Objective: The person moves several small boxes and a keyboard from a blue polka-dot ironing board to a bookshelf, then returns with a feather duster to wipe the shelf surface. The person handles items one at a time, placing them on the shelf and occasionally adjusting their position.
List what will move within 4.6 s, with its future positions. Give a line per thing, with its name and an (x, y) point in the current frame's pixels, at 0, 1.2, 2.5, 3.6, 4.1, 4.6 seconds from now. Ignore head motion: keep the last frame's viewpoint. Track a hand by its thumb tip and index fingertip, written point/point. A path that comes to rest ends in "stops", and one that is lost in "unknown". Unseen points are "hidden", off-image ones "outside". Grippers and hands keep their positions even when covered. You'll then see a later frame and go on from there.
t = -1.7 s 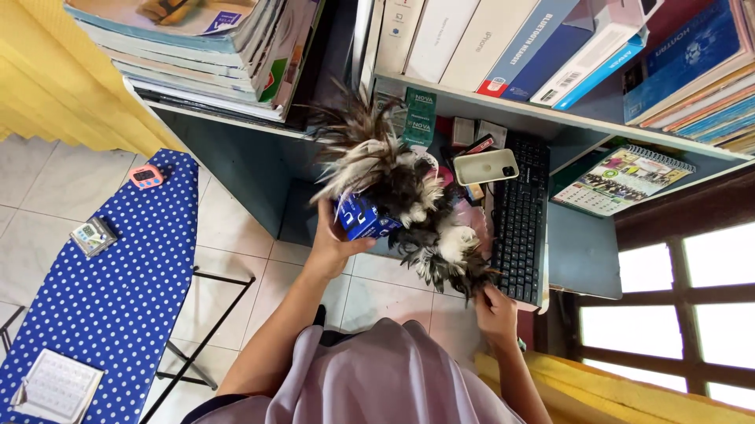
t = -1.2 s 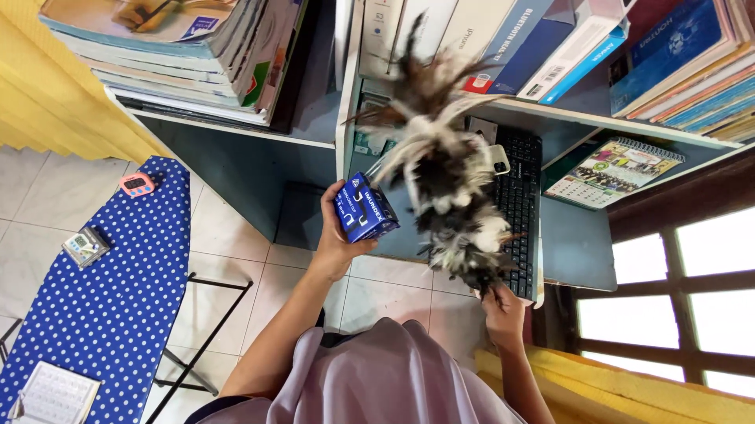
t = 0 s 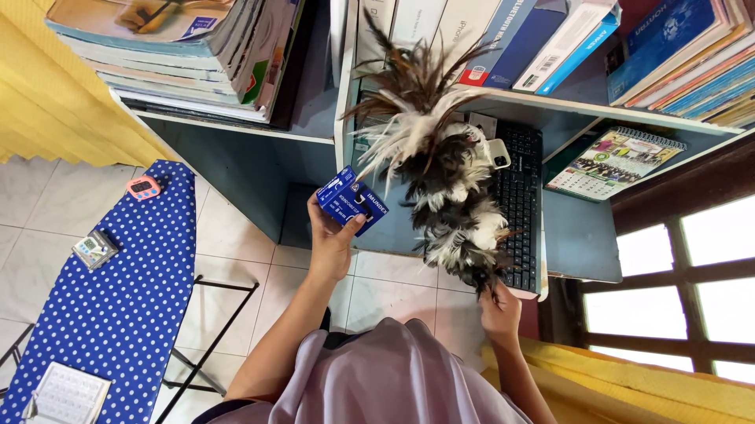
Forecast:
black and white feather duster: (442, 171) (421, 203) (499, 176) (498, 177) (454, 185) (313, 201)
small blue box: (352, 201) (356, 201) (388, 190) (368, 133) (376, 183) (376, 183)
left hand: (362, 217)/(331, 190) (362, 217)/(340, 191) (382, 199)/(374, 187) (378, 173)/(383, 166) (376, 216)/(385, 201) (231, 307)/(201, 289)
right hand: (484, 288)/(483, 274) (500, 286)/(502, 280) (529, 277)/(528, 283) (532, 280)/(533, 276) (497, 286)/(499, 286) (400, 272)/(398, 267)

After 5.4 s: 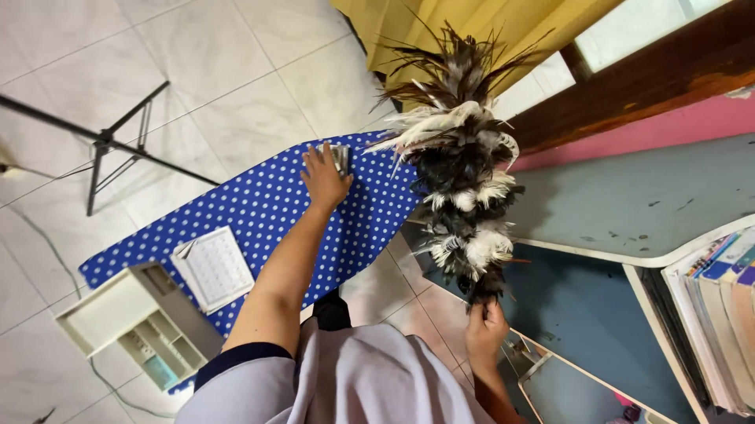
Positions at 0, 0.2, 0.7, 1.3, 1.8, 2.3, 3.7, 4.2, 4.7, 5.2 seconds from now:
black and white feather duster: (462, 171) (489, 164) (434, 203) (501, 308) (556, 373) (600, 408) (643, 414) (599, 410) outside outside
small gray timer box: (335, 159) (332, 160) (390, 213) (523, 405) hidden hidden outside outside outside outside
left hand: (351, 178)/(324, 143) (347, 183)/(326, 155) (367, 211)/(372, 179) (467, 323)/(499, 331) (539, 379)/(547, 346) outside (619, 423)/(619, 400) outside/(637, 404) (625, 415)/(626, 405) (625, 411)/(634, 387)
right hand: (477, 299)/(474, 297) (487, 295)/(484, 293) (476, 326)/(476, 318) outside outside outside outside outside outside outside

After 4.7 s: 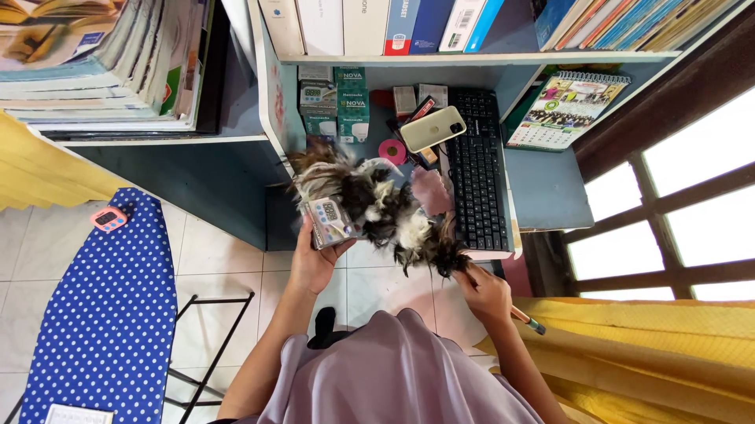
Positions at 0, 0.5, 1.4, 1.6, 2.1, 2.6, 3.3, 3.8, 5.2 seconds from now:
black and white feather duster: (377, 206) (453, 169) (468, 137) (474, 139) (475, 130) (522, 134) (598, 159) (621, 180) (517, 188)
small gray timer box: (329, 220) (345, 195) (361, 93) (380, 88) stops
black keyboard: (478, 171) (478, 171) (478, 171) (478, 171) (478, 171) (478, 171) (506, 162) (523, 162) (510, 183)
pink cloth: (431, 190) (431, 190) (431, 190) (431, 190) (431, 190) (431, 190) (431, 190) (431, 190) (458, 178)
left hand: (305, 217)/(330, 208) (345, 210)/(344, 191) (362, 101)/(354, 98) (375, 114)/(364, 112) (387, 106)/(380, 82) (398, 106)/(396, 80) (481, 229)/(468, 210) (496, 231)/(472, 217) (442, 172)/(436, 168)
right hand: (456, 274)/(459, 266) (499, 257)/(506, 259) (503, 198)/(509, 204) (505, 195)/(512, 200) (509, 187)/(514, 195) (541, 203)/(545, 208) (621, 257)/(624, 261) (650, 275)/(644, 283) (571, 276)/(574, 284)

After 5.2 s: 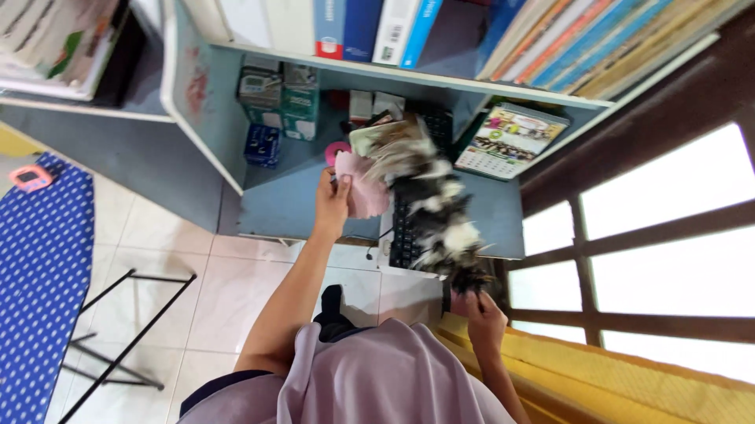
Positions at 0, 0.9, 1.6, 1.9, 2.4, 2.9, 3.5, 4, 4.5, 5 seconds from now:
black and white feather duster: (427, 200) (384, 187) (449, 181) (485, 189) (501, 200) (450, 226) (477, 231) (491, 215) (479, 210) (393, 208)
black keyboard: (410, 212) (410, 212) (410, 212) (410, 212) (419, 181) (417, 179) (440, 189) (422, 218) (358, 228) (156, 353)
pink cloth: (361, 186) (249, 214) (254, 206) stops
left hand: (349, 178)/(345, 173) (278, 236)/(263, 213) (339, 213)/(344, 191) (361, 207)/(376, 184) (410, 238)/(390, 212) (410, 231)/(387, 204) (426, 217)/(417, 200) (369, 251)/(371, 227) (296, 276)/(303, 240) (166, 395)/(176, 339)
right hand: (471, 296)/(474, 304) (434, 280)/(436, 281) (471, 281)/(473, 301) (496, 293)/(493, 309) (501, 299)/(493, 306) (466, 311)/(460, 314) (491, 320)/(484, 319) (498, 317)/(491, 314) (483, 307)/(480, 318) (416, 313)/(415, 323)

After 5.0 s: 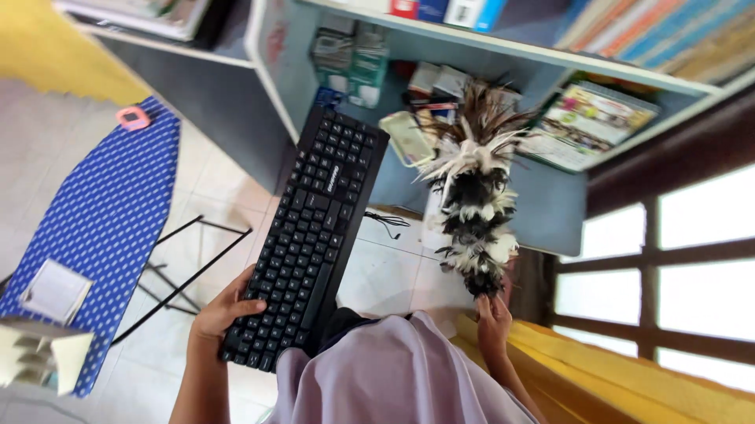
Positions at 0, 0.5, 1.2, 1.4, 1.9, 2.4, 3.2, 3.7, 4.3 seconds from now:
black and white feather duster: (475, 191) (346, 206) (296, 191) (294, 191) (277, 196) (238, 201) (123, 234) (171, 198) (121, 209)
black keyboard: (307, 239) (24, 331) outside (13, 256) outside stops
stack of white printed pages: (55, 292) (55, 292) (55, 292) (55, 292) (55, 292) (43, 315) (87, 245) (68, 259) (5, 328)
left hand: (264, 307)/(273, 267) (139, 388)/(143, 351) (128, 288)/(118, 282) (134, 290)/(112, 295) (130, 305)/(107, 295) (100, 317)/(82, 299) (124, 276)/(104, 250) (90, 283)/(73, 265) (63, 327)/(26, 313)
right hand: (482, 297)/(479, 306) (388, 297)/(389, 295) (328, 289)/(326, 293) (323, 287)/(321, 288) (322, 280)/(322, 281) (292, 276)/(295, 278) (222, 263)/(222, 252) (244, 248)/(254, 247) (205, 236)/(212, 231)

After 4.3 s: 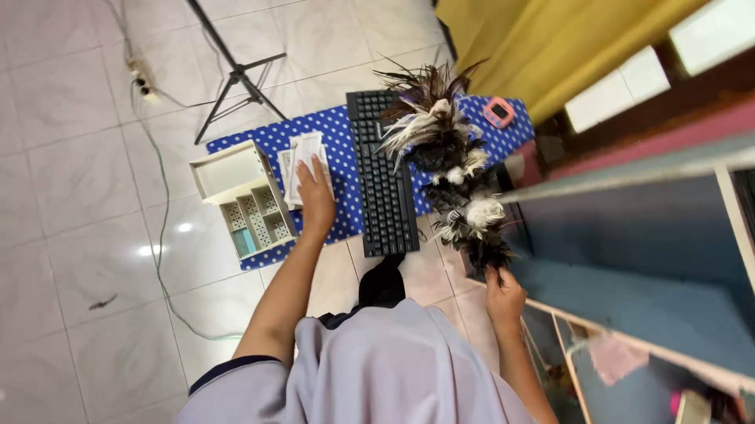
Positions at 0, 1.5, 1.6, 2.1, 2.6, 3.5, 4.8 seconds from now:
black and white feather duster: (451, 165) (376, 171) (410, 157) (372, 200) (455, 251) outside outside
stack of white printed pages: (306, 170) (334, 179) (339, 171) (351, 214) (496, 231) outside outside
left hand: (318, 190)/(312, 157) (320, 174)/(316, 162) (315, 176)/(317, 165) (364, 181)/(374, 164) (477, 231)/(484, 218) outside outside
right hand: (490, 268)/(493, 264) (448, 229)/(455, 231) (457, 230)/(460, 235) (434, 298)/(439, 293) (501, 372)/(510, 364) outside outside

